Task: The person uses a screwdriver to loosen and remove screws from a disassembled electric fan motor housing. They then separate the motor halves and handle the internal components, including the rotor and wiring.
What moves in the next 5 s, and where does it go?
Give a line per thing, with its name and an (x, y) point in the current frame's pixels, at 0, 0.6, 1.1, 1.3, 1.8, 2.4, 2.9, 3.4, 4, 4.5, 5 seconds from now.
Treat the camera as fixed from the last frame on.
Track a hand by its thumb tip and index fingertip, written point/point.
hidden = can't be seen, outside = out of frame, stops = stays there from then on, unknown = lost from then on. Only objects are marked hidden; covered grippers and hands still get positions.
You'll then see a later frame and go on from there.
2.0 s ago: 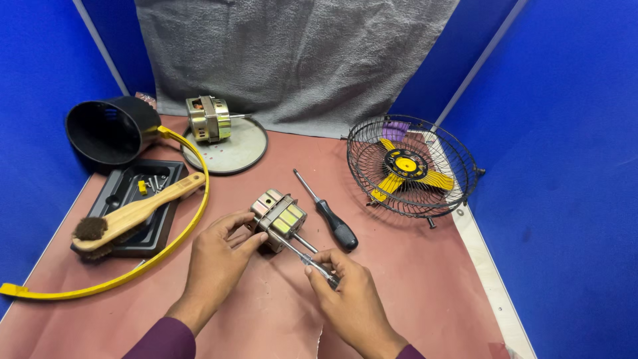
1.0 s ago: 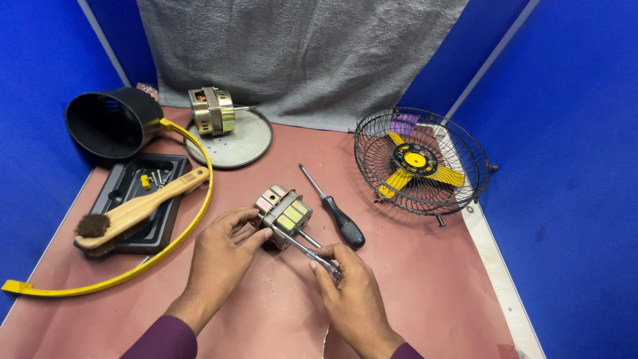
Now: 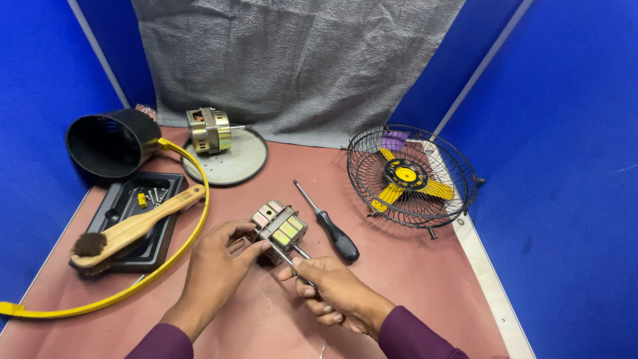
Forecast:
left hand: (265, 247)/(254, 230) (265, 249)/(254, 230) (265, 248)/(253, 231) (265, 246)/(254, 228) (267, 245)/(255, 226) (254, 232)/(253, 232) stops
right hand: (300, 263)/(287, 281) (295, 269)/(308, 279) (293, 269)/(281, 278) (299, 274)/(301, 274) (298, 281)/(303, 284) (312, 272)/(306, 288) (309, 270)/(303, 288) (310, 276)/(303, 288) (310, 273)/(306, 281) (305, 281)/(304, 285) (306, 280)/(308, 286)

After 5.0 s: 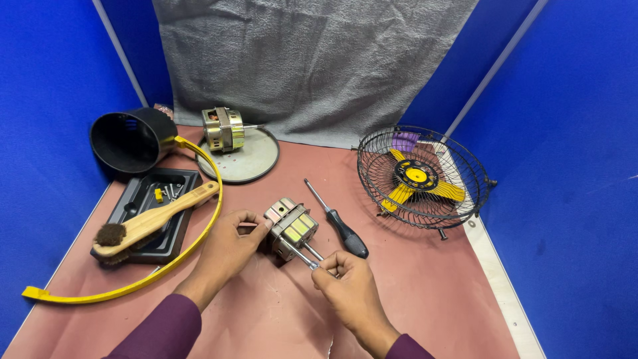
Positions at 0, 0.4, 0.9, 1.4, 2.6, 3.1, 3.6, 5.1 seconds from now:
slim clear-handled tester screwdriver: (311, 264) (307, 258) (329, 240) (324, 241) (326, 244) (333, 247) stops
metal fan motor with shaft: (290, 226) (291, 223) (310, 206) stops
left hand: (269, 225)/(265, 230) (270, 218)/(266, 220) (290, 196)/(285, 202) (286, 202)/(286, 203) (288, 203)/(282, 207) (286, 207)/(286, 212) stops
right hand: (317, 273)/(319, 279) (314, 263)/(314, 274) (339, 240)/(334, 254) (330, 246)/(326, 253) (332, 250)/(330, 260) (340, 246)/(332, 258) (335, 254)/(332, 247) (338, 251)/(337, 260)

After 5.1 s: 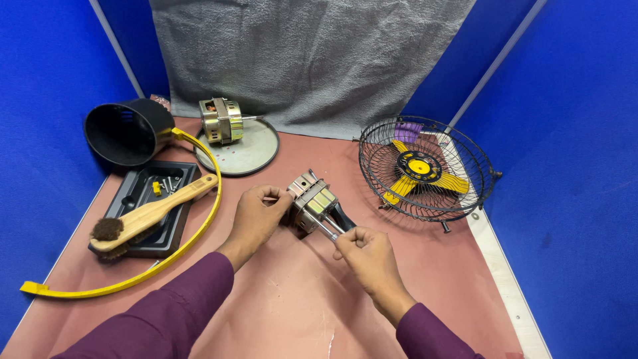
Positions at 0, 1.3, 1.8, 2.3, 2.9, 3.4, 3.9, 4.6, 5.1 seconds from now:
slim clear-handled tester screwdriver: (333, 237) (335, 233) (338, 233) (336, 233) (338, 232) (342, 233) (352, 244) (320, 246) (322, 227)
metal fan motor with shaft: (311, 199) (311, 199) (314, 197) (317, 194) (322, 197) (321, 199) (325, 201) (316, 195) (316, 195)
left hand: (288, 197)/(289, 203) (287, 196)/(282, 200) (288, 191)/(284, 197) (292, 192)/(290, 194) (291, 193)/(285, 196) (284, 193)/(289, 208) (287, 198)/(288, 203) (292, 246)/(292, 244) (309, 236)/(310, 235)
right hand: (339, 242)/(338, 251) (338, 242)/(340, 241) (341, 241)/(341, 239) (344, 237)/(339, 238) (341, 242)/(345, 239) (344, 243)/(347, 237) (339, 260)/(344, 258) (321, 259)/(330, 254) (313, 238)/(311, 235)

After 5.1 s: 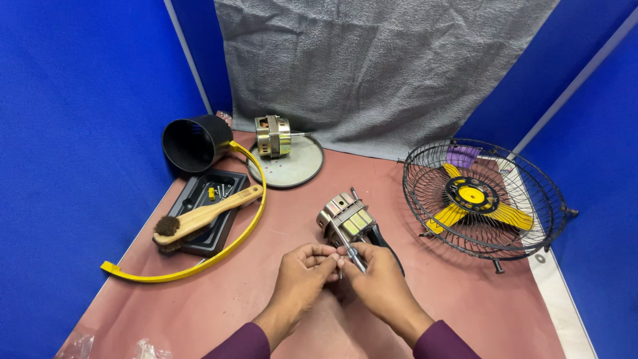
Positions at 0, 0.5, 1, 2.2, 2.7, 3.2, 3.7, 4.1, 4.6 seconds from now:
slim clear-handled tester screwdriver: (350, 250) (373, 231) (365, 233) (362, 237) (362, 232) (360, 234) (359, 235) (359, 232) (351, 233)
small metal screw: (340, 270) (344, 242) (341, 240) (340, 240) (341, 236) (333, 234) (336, 240) (335, 238) (332, 236)
left hand: (336, 258)/(338, 256) (337, 250)/(338, 247) (333, 240)/(334, 240) (333, 238)/(334, 236) (335, 237)/(336, 236) (326, 235)/(331, 233) (327, 232)/(329, 232) (327, 233)/(329, 234) (325, 230)/(324, 235)
right hand: (339, 261)/(339, 256) (354, 238)/(352, 235) (349, 242)/(347, 243) (348, 240)/(343, 253) (347, 234)/(341, 252) (342, 244)/(344, 245) (341, 245)/(342, 244) (341, 245)/(342, 245) (339, 240)/(332, 253)

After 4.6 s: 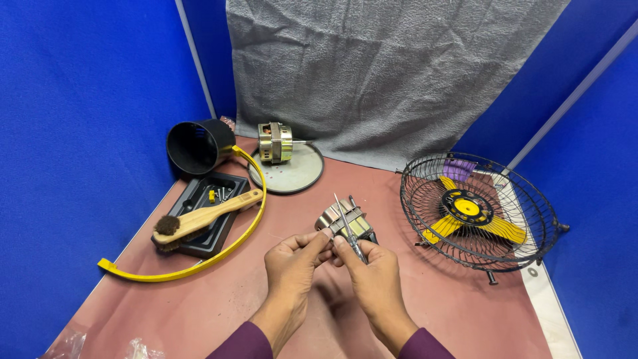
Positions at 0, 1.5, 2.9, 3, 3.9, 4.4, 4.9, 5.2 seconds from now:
slim clear-handled tester screwdriver: (351, 236) (352, 238) (344, 263) (344, 263) (327, 233) (324, 232) (324, 237) (330, 240)
small metal screw: (332, 238) (328, 241) (302, 228) (301, 226) (281, 196) (284, 199) (287, 206) (294, 207)
left hand: (325, 233)/(325, 238) (322, 236)/(319, 242) (296, 222)/(298, 222) (295, 219)/(295, 220) (273, 188)/(276, 186) (279, 192)/(281, 190) (282, 199)/(282, 202) (289, 201)/(288, 206)
right hand: (339, 242)/(332, 256) (332, 248)/(332, 247) (337, 271)/(334, 266) (336, 270)/(334, 263) (324, 245)/(322, 236) (326, 245)/(326, 229) (328, 253)/(326, 236) (333, 254)/(332, 240)

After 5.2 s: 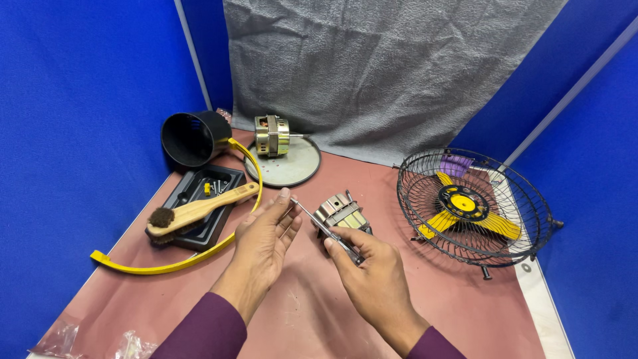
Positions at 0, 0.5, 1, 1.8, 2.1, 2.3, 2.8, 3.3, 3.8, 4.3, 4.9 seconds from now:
slim clear-handled tester screwdriver: (328, 232) (328, 239) (320, 241) (325, 244) (326, 238) (328, 240) (329, 240) (326, 243) (322, 241) stops
right hand: (331, 246)/(330, 232) (331, 250)/(333, 249) (323, 254)/(326, 253) (326, 258)/(335, 246) (331, 246)/(330, 255) (326, 255)/(334, 249) (328, 253)/(336, 248) (325, 256)/(332, 251) (322, 256)/(330, 254) (321, 259)/(330, 257) (325, 259)/(328, 262)

